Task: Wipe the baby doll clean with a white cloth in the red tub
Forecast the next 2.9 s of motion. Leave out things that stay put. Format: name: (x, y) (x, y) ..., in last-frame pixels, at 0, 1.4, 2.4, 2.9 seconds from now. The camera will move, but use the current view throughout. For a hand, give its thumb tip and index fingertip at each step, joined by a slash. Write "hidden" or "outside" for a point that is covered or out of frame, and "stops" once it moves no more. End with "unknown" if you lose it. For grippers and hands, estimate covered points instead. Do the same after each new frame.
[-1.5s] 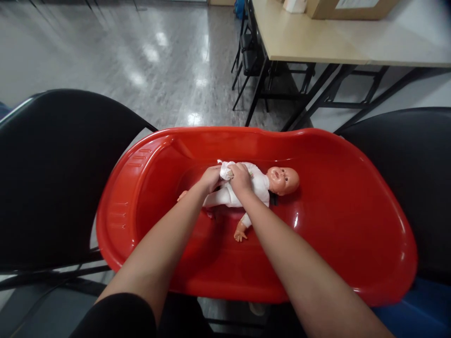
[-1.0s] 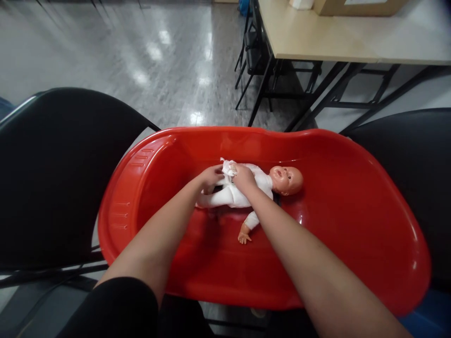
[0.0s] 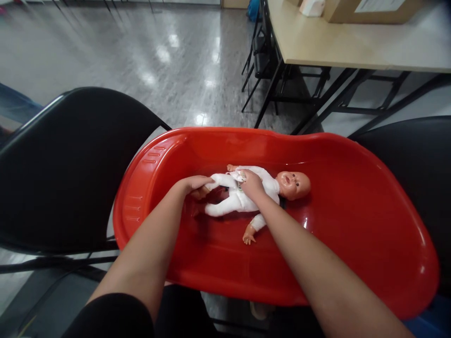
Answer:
white cloth: (239, 176) (199, 171) (195, 177) (195, 181)
left hand: (216, 183)/(215, 187) (184, 163)/(208, 161) (187, 163)/(204, 167) (187, 164)/(206, 169)
right hand: (238, 178)/(234, 172) (196, 176)/(202, 159) (196, 180)/(194, 170) (197, 187)/(192, 174)

